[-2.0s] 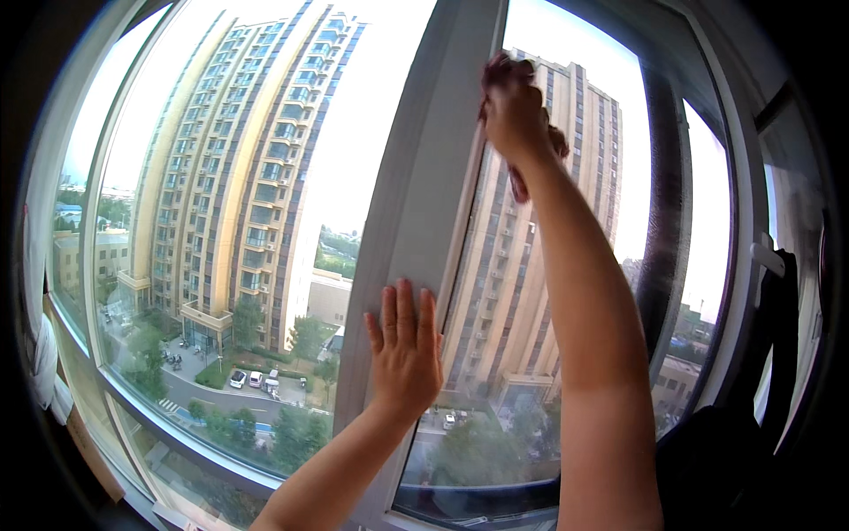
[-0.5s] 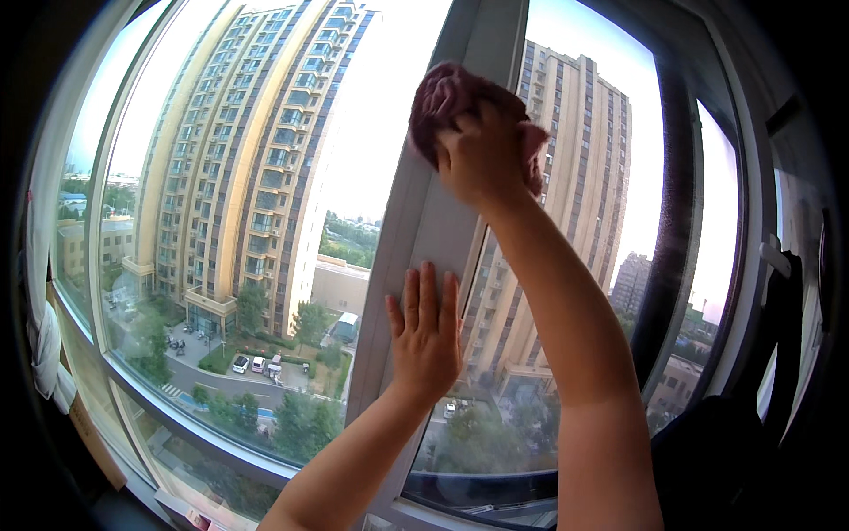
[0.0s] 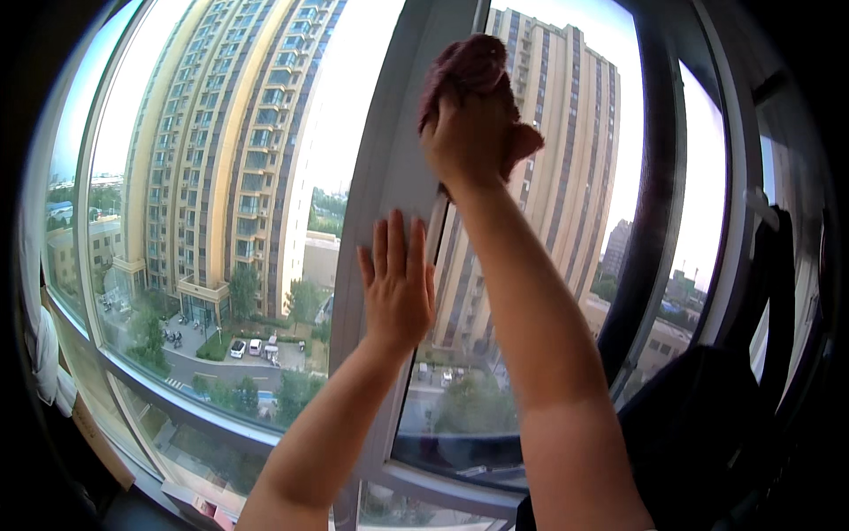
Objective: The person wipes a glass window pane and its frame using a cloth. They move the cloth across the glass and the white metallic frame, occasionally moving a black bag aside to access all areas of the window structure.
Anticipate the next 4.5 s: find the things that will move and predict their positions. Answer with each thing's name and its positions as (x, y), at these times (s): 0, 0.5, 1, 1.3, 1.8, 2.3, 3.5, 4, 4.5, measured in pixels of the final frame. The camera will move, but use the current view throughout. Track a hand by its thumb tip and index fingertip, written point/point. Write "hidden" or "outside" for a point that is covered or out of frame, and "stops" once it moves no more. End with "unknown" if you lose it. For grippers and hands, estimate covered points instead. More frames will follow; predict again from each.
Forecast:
pink cleaning cloth: (475, 93) (430, 326) (433, 244) (401, 396) (406, 324) (376, 426) (404, 469) (406, 473) (386, 486)
left hand: (426, 266)/(412, 220) (401, 397)/(388, 360) (392, 425)/(386, 390) (368, 463)/(369, 442) (369, 461)/(370, 448) (342, 467)/(342, 458) (374, 457)/(365, 431) (387, 428)/(381, 397) (388, 428)/(383, 397)
right hand: (437, 103)/(445, 86) (393, 350)/(397, 323) (380, 276)/(396, 246) (376, 420)/(373, 400) (376, 367)/(384, 336) (374, 445)/(363, 427) (387, 480)/(391, 477) (384, 482)/(387, 478) (376, 500)/(375, 492)

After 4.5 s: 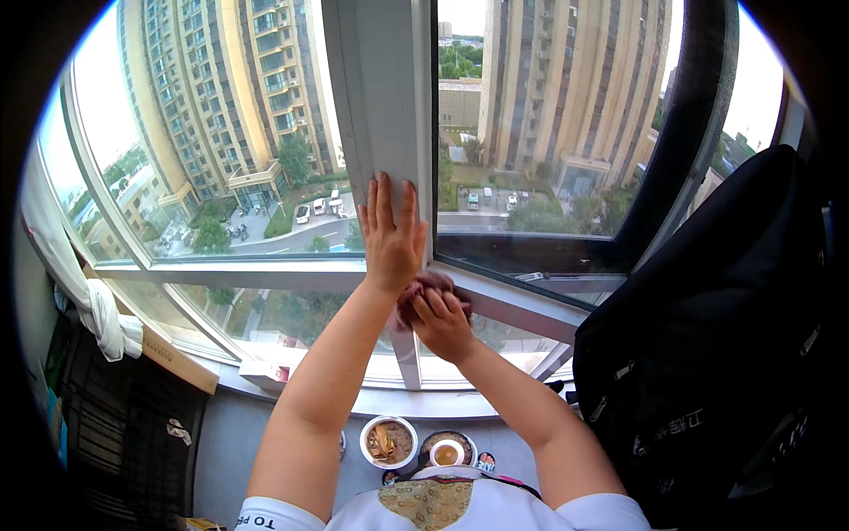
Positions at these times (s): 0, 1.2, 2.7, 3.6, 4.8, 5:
pink cleaning cloth: (431, 297) (444, 311) (425, 351) (407, 301) (417, 308) (423, 313)
left hand: (423, 223)/(411, 183) (424, 225)/(413, 184) (392, 295)/(374, 269) (409, 295)/(406, 292) (398, 286)/(399, 286) (397, 286)/(400, 285)
right hand: (421, 316)/(420, 306) (437, 334)/(432, 316) (442, 335)/(429, 317) (529, 333)/(550, 308) stops

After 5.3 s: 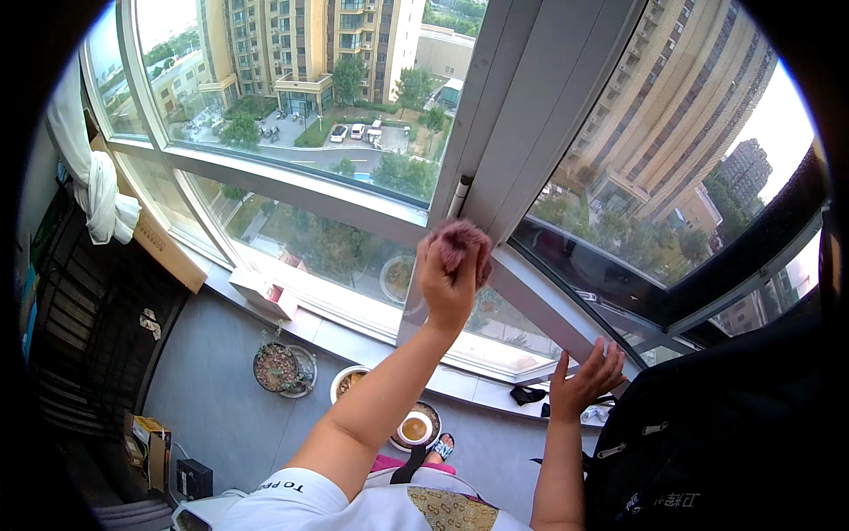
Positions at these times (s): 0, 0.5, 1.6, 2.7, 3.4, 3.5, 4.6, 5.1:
pink cleaning cloth: (460, 250) (463, 228) (494, 198) (518, 309) (563, 313) (543, 300) (487, 297) (490, 300)
black backpack: (703, 427) (703, 427) (703, 427) (710, 464) (713, 464) (711, 458) (701, 448) (701, 448)
left hand: (470, 246)/(459, 231) (470, 234)/(464, 218) (493, 221)/(487, 187) (513, 330)/(523, 298) (559, 337)/(566, 303) (552, 312)/(552, 294) (488, 301)/(484, 292) (486, 303)/(484, 285)
right hand: (568, 353)/(600, 339) (567, 353)/(599, 339) (567, 354)/(597, 338) (630, 420)/(666, 428) (611, 427)/(647, 422) (606, 421)/(640, 413) (586, 384)/(621, 364) (586, 385)/(622, 366)

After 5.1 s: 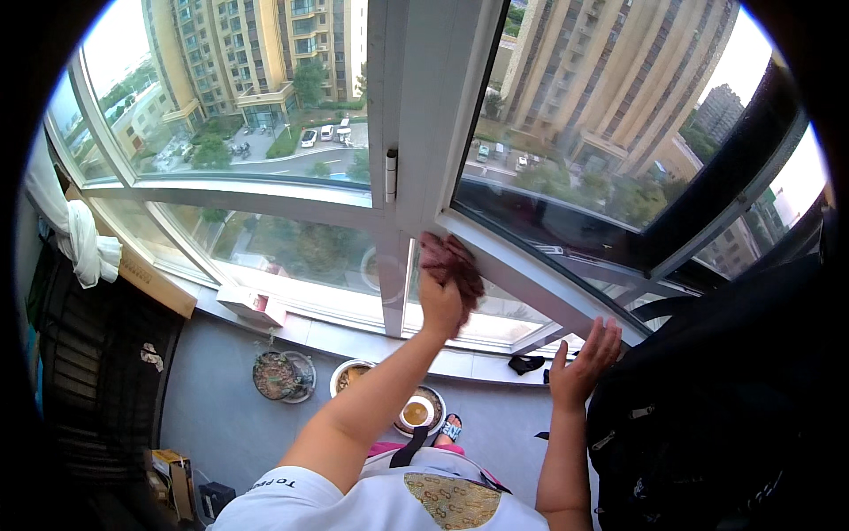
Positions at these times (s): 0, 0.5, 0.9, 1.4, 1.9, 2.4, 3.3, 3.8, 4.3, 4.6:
pink cleaning cloth: (452, 269) (423, 270) (405, 240) (408, 243) (419, 255) (559, 315) (524, 289) (430, 237) (431, 79) (437, 160)
black backpack: (703, 398) (703, 398) (703, 398) (703, 398) (706, 406) (745, 439) (744, 418) (704, 392) (717, 354) (717, 354)
left hand: (449, 273)/(444, 256) (418, 266)/(417, 253) (408, 245)/(387, 219) (402, 256)/(398, 231) (431, 264)/(419, 251) (558, 332)/(566, 308) (526, 304)/(527, 288) (429, 237)/(432, 230) (443, 113)/(425, 76) (440, 183)/(436, 158)
right hand: (567, 342)/(600, 317) (569, 339)/(600, 314) (572, 342)/(604, 318) (572, 339)/(604, 317) (597, 360)/(639, 352) (670, 457)/(683, 435) (641, 461)/(662, 433) (605, 409)/(615, 380) (542, 322)/(577, 299) (478, 290)/(532, 250)

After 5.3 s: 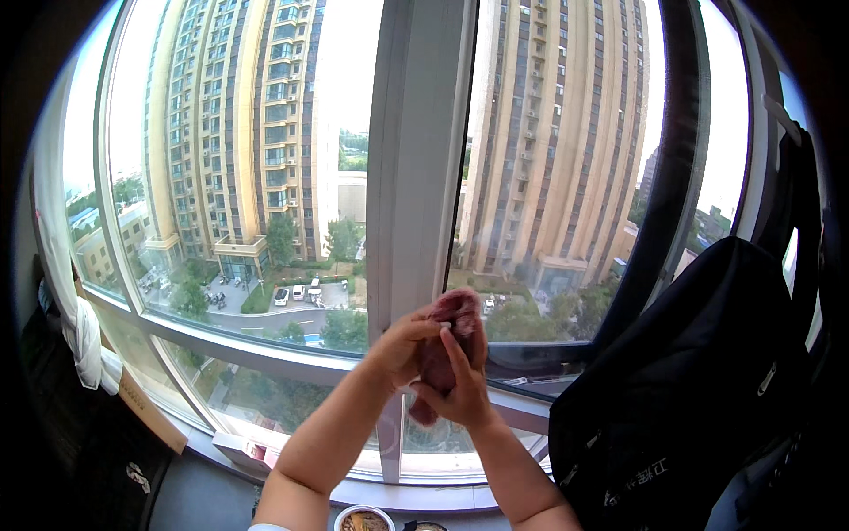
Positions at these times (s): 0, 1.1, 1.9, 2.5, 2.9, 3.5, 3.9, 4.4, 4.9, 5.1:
pink cleaning cloth: (447, 342) outside outside outside (380, 53) (371, 181) (379, 298) (372, 337) (365, 335) (355, 354)
left hand: (448, 322)/(465, 305) (448, 278)/(421, 238) (450, 282)/(431, 245) (451, 284)/(433, 247) (446, 281)/(427, 243) (367, 301)/(356, 275) (318, 363)/(306, 338) (346, 398)/(335, 368) (336, 376)/(329, 348) (333, 368)/(326, 340)
right hand: (418, 379)/(444, 330) outside outside outside (376, 77)/(363, 49) (383, 194)/(368, 162) (375, 319)/(354, 304) (357, 355)/(355, 335) (364, 350)/(363, 327) (356, 363)/(348, 347)

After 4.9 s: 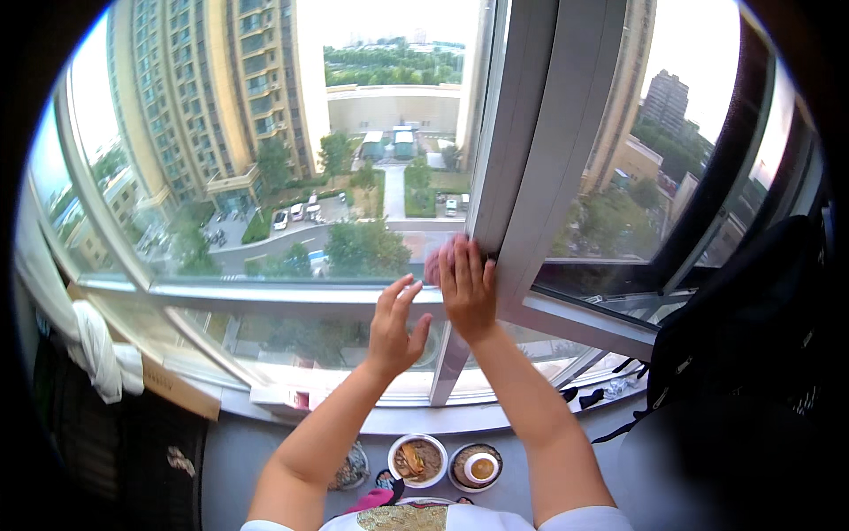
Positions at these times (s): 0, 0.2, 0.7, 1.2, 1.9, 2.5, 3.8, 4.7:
pink cleaning cloth: (450, 260) (445, 285) (475, 234) (478, 218) (482, 216) (470, 273) outside (538, 47)
left hand: (426, 316)/(419, 284) (422, 307)/(415, 275) (441, 314)/(431, 285) (447, 326)/(439, 298) (435, 313)/(426, 284) (436, 310)/(428, 284) outside (543, 100)/(552, 66)
right hand: (448, 278)/(448, 252) (447, 297)/(437, 279) (458, 260)/(461, 229) (463, 242)/(465, 209) (467, 241)/(467, 209) (447, 292)/(447, 270) (488, 194)/(508, 154) (501, 199)/(504, 171)

